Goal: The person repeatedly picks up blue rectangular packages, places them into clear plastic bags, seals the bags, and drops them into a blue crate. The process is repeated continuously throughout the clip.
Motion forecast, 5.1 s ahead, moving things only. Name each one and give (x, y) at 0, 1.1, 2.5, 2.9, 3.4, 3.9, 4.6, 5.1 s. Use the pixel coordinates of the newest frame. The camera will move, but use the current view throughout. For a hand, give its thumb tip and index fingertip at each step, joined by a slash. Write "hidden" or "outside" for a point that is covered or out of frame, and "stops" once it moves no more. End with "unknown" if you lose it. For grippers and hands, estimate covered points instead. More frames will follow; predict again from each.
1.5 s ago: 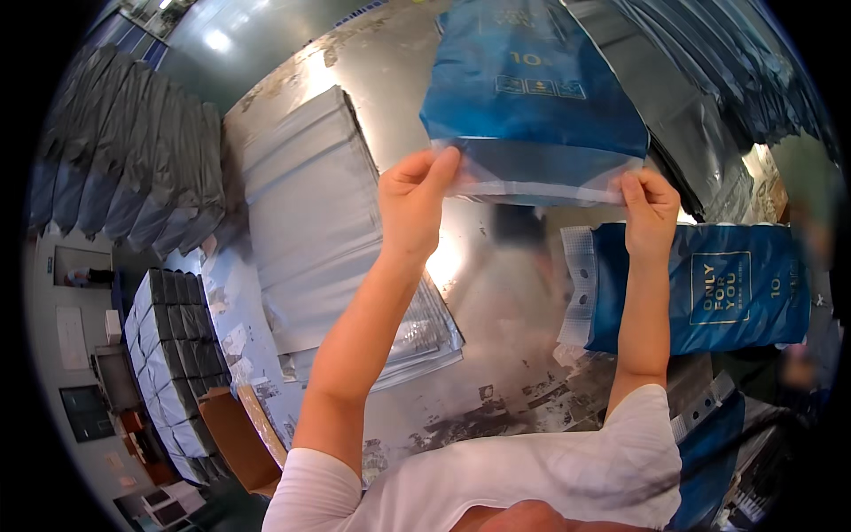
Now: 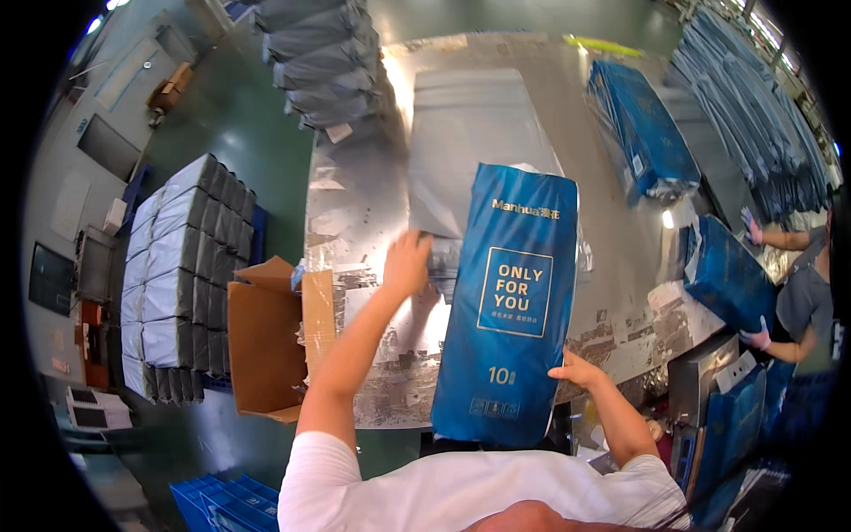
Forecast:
blue Manhua tissue package: (509, 303) (479, 326) hidden hidden hidden hidden hidden hidden
gray plastic mailer bag: (465, 153) (482, 154) (488, 278) (497, 216) (495, 228) stops
left hand: (421, 260)/(428, 237) (420, 218)/(422, 216) (442, 379)/(437, 369) (449, 365)/(440, 369) (449, 366)/(450, 372) (455, 366)/(456, 372) (465, 370)/(458, 375) (458, 372)/(464, 379)
right hand: (549, 375)/(546, 339) (544, 212)/(546, 208) (562, 381)/(566, 379) (575, 368)/(583, 371) (495, 375)/(498, 368) (505, 364)/(505, 357) (512, 358)/(513, 350) (505, 354)/(504, 346)

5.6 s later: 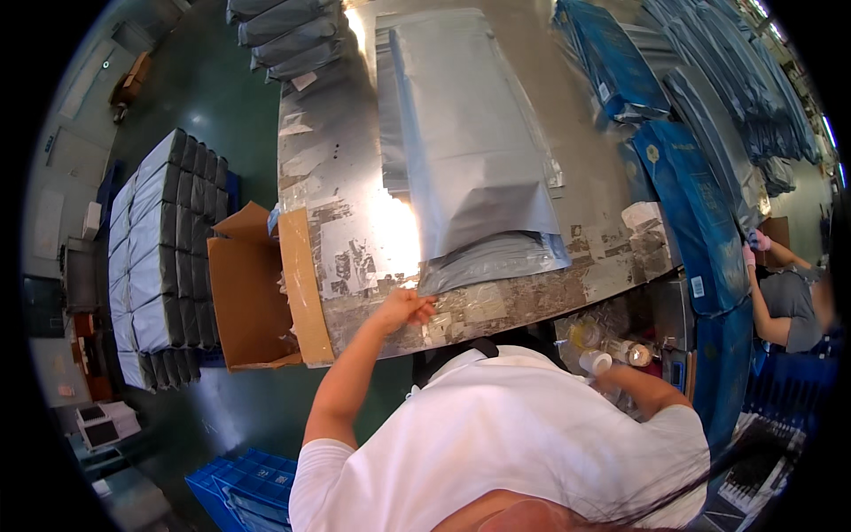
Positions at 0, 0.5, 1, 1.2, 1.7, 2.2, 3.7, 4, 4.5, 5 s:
gray plastic mailer bag: (472, 146) (463, 134) (461, 169) (464, 169) (407, 158) (309, 132) (311, 142) stops
blue Manhua tissue package: (691, 213) (691, 213) (691, 213) (691, 213) (691, 213) (691, 213) (641, 199) (743, 238) (804, 327) (815, 332)
left hand: (423, 300)/(429, 302) (410, 266)/(421, 256) (415, 271)/(414, 288) (421, 259)/(418, 261) (349, 256)/(350, 234) (335, 180)/(319, 163) (513, 216)/(528, 222) (583, 232)/(585, 186) (610, 207)/(613, 209) (608, 204)/(611, 206)
right hand: (578, 337)/(576, 333) (556, 236)/(555, 233) (542, 238)/(545, 255) (541, 227)/(540, 229) (475, 233)/(474, 207) (438, 232)/(432, 221) (605, 291)/(593, 277) (696, 315)/(699, 283) (697, 301)/(693, 299) (700, 302)/(698, 299)

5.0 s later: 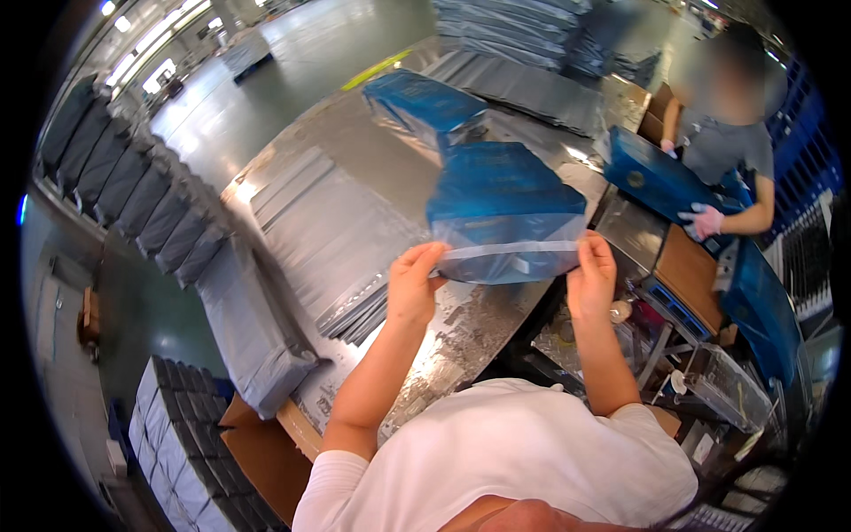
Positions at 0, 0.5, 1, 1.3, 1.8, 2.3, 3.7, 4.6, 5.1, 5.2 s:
blue Manhua tissue package: (761, 313) (761, 313) (761, 313) (761, 313) (761, 313) (761, 313) (761, 313) (761, 313) (700, 238) (693, 229)
left hand: (435, 247)/(442, 245) (440, 250)/(444, 253) (441, 254)/(438, 267) (448, 258)/(450, 266) (456, 264)/(456, 283) (463, 263)/(460, 288) unknown
right hand: (584, 243)/(580, 243) (582, 242)/(574, 245) (580, 247)/(577, 255) (565, 255)/(563, 253) (575, 252)/(570, 265) (592, 241)/(573, 250) unknown

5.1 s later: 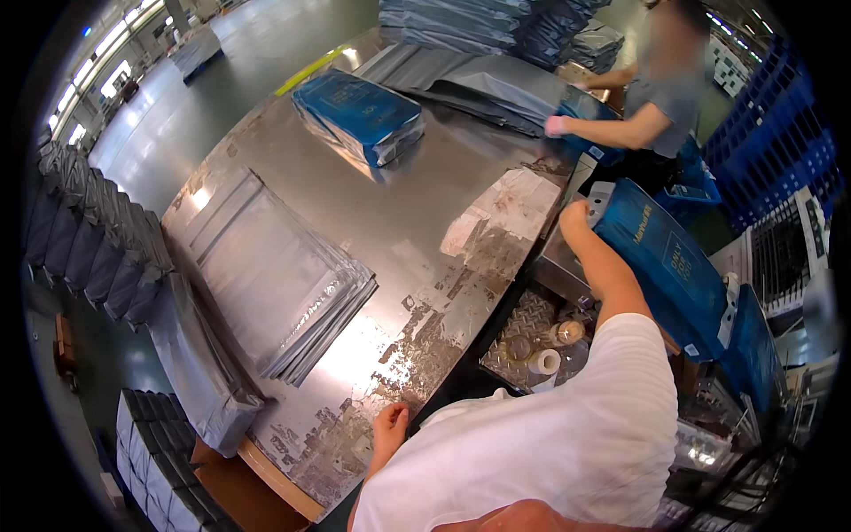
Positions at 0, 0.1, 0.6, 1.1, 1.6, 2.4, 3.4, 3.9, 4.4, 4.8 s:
blue Manhua tissue package: (662, 266) (657, 255) (629, 245) (313, 263) (304, 250) (259, 281) (276, 307) (299, 341) (272, 519) outside
left hand: (405, 412)/(406, 409) (402, 404)/(403, 401) (319, 339)/(292, 324) (324, 301)/(318, 284) (326, 338)/(328, 331) (247, 338)/(256, 337) (274, 355)/(286, 376) (364, 419)/(346, 429) outside outside
right hand: (572, 218)/(573, 215) (578, 225)/(579, 223) (586, 215)/(592, 214) (311, 108)/(333, 119) (408, 246)/(406, 252) (347, 242)/(354, 259) (374, 278)/(376, 294) (375, 296)/(353, 310) (326, 458)/(308, 461) outside

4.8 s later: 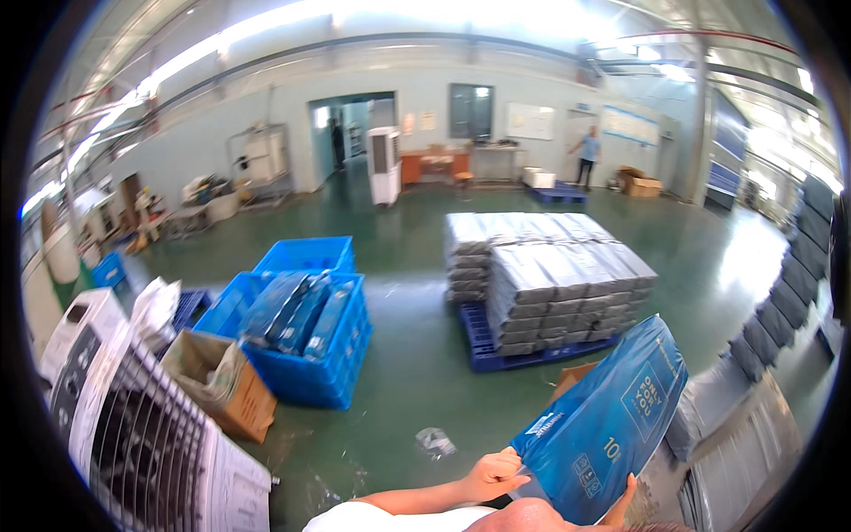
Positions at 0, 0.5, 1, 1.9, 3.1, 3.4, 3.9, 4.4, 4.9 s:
blue Manhua tissue package: (605, 423) (508, 347) (295, 312) stops
blue Manhua tissue package: hidden hidden hidden hidden hidden hidden (734, 491) (759, 479) (771, 472)
left hand: (527, 479)/(497, 479) (409, 453)/(382, 458) (323, 415)/(317, 409) outside outside (728, 459)/(724, 468) (673, 518)/(673, 520) (725, 476)/(720, 482) (747, 459)/(743, 466)
right hand: (636, 477)/(617, 461) (548, 384)/(520, 375) (421, 508)/(404, 503) outside unknown

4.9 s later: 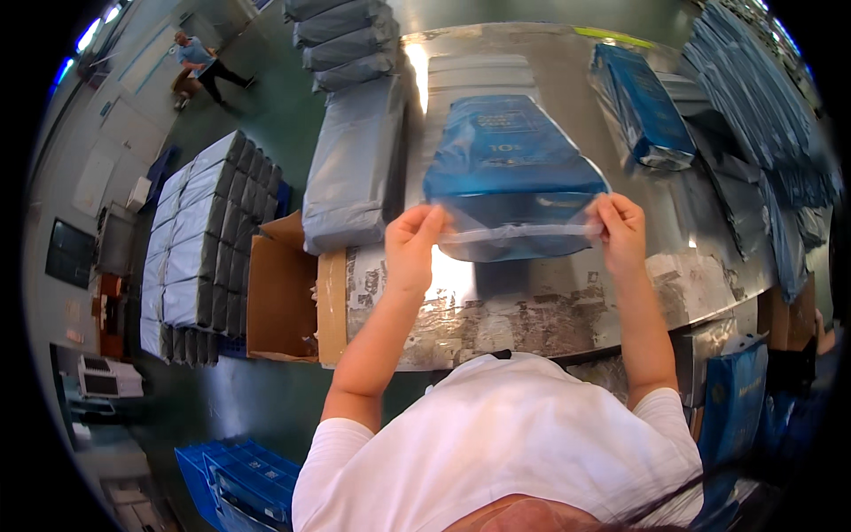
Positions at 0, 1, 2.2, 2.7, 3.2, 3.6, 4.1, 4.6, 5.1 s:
blue Manhua tissue package: (512, 173) (490, 182) (493, 215) (298, 350) (157, 527) outside hidden hidden hidden
blue Manhua tissue package: (731, 412) (731, 412) (731, 412) (731, 412) (731, 412) (731, 412) (731, 412) (740, 420) (726, 336)
left hand: (436, 209)/(445, 218) (411, 224)/(420, 233) (447, 292)/(442, 308) (334, 488)/(322, 495) outside (319, 463)/(316, 457) (433, 407)/(435, 394) (501, 350)/(503, 337) (504, 236)/(496, 208)
right hand: (602, 198)/(592, 214) (551, 221)/(559, 240) (574, 238)/(535, 242) (374, 373)/(345, 360) outside/(183, 531) (372, 428)/(365, 420) (557, 320)/(561, 317) (724, 342)/(727, 342) (681, 306)/(689, 308)

